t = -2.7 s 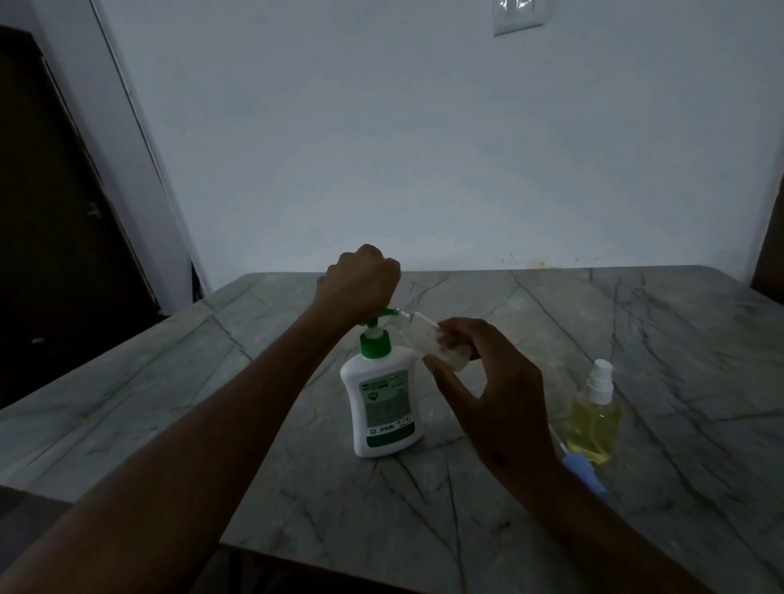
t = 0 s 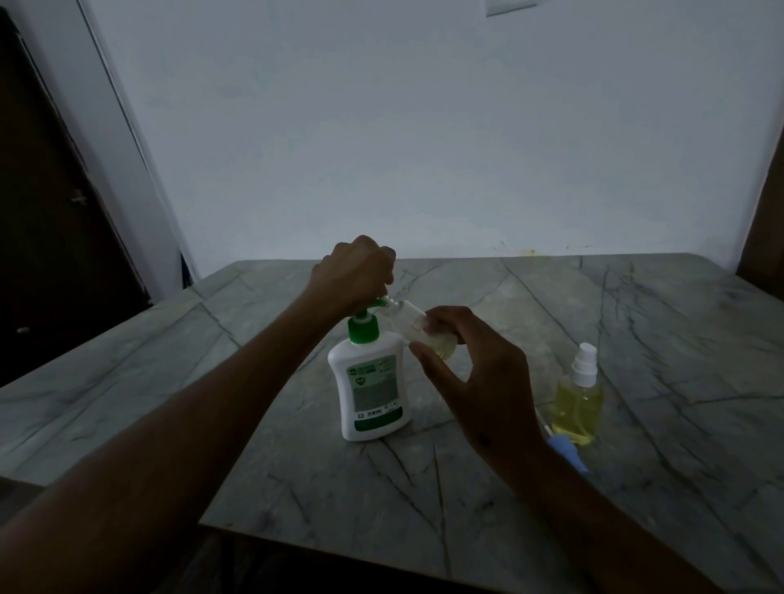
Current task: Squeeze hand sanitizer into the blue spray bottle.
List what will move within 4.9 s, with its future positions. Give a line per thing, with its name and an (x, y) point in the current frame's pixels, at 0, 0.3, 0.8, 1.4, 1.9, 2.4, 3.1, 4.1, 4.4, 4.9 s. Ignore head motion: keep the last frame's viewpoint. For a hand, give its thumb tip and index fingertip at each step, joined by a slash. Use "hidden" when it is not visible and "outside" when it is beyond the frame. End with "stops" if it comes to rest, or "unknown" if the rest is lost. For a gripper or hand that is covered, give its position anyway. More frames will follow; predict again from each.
left hand: (383, 278)/(383, 278) (381, 255)/(385, 272) (385, 263)/(388, 274) (384, 268)/(389, 277) (383, 263)/(391, 280) (381, 259)/(394, 279) (380, 254)/(391, 273) (385, 256)/(395, 276) (383, 263)/(396, 281) (383, 262)/(392, 279)

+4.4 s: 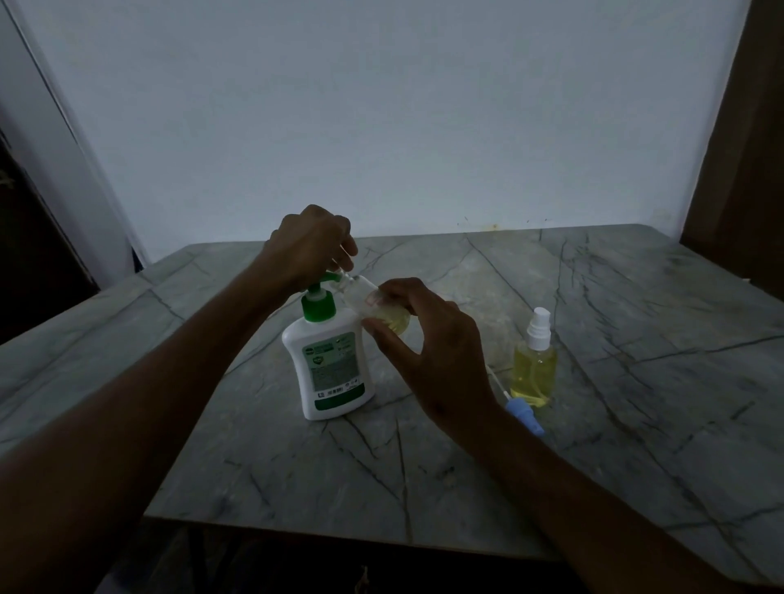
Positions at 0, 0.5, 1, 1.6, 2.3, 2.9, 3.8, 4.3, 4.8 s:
left hand: (339, 236)/(354, 255) (339, 235)/(350, 254) (341, 241)/(348, 254) (343, 236)/(350, 253) (346, 231)/(353, 252) (344, 244)/(348, 252) (348, 252)/(344, 264) (349, 252)/(343, 263) (341, 247)/(340, 258)

